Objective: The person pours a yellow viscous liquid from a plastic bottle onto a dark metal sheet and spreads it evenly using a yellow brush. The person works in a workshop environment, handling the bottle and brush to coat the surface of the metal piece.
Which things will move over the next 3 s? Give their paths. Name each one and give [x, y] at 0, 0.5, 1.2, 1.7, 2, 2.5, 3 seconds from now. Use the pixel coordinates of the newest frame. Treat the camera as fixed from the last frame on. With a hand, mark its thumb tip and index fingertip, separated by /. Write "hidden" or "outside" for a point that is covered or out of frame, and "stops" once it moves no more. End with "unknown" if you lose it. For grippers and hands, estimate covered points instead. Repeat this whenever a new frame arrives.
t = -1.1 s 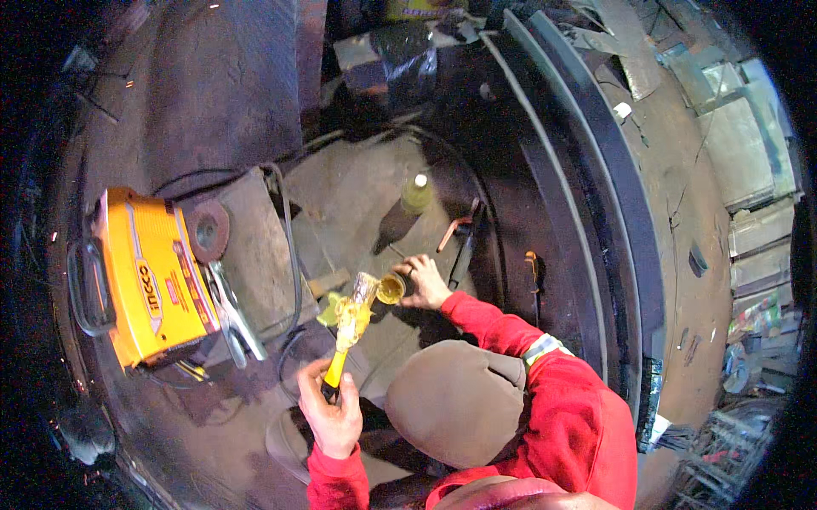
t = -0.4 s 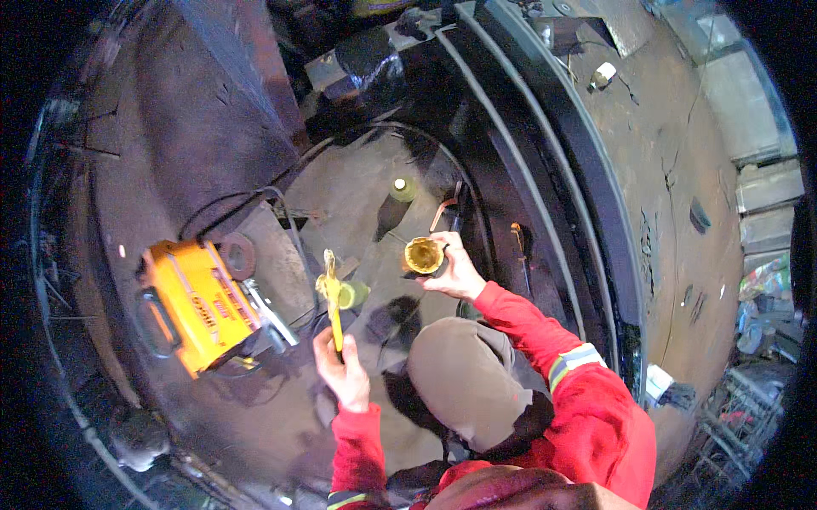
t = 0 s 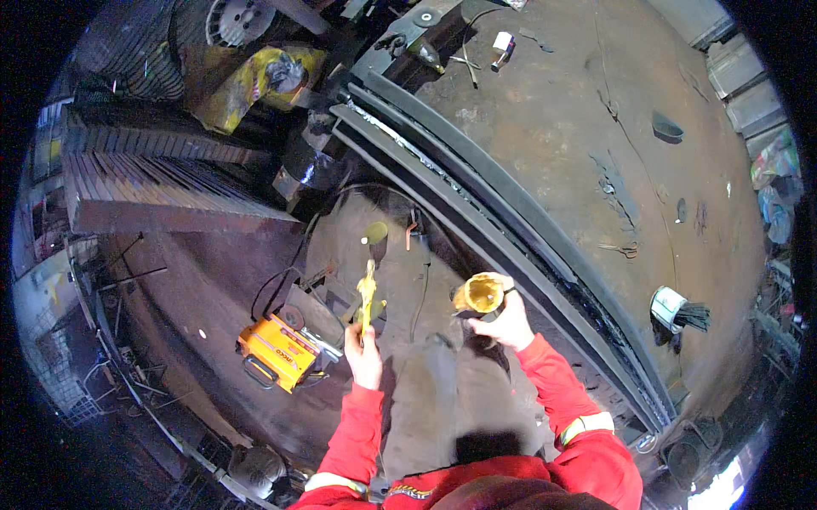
yellow paintbrush: [366, 295] [380, 143] [411, 52] [376, 54] stops
small yellow-stained paint can: [480, 295] [586, 204] [618, 48] outside outside outside outside
left hand: [367, 329]/[367, 330] [379, 182]/[386, 179] [444, 65]/[434, 72] [405, 60]/[396, 63] [407, 62]/[401, 67] [417, 58]/[404, 68] [434, 248]/[420, 244]
right hand: [470, 323]/[486, 278] [562, 240]/[586, 211] [622, 91]/[641, 70] [451, 3]/outside [452, 8]/outside [495, 28]/[501, 12] [597, 133]/[606, 133]

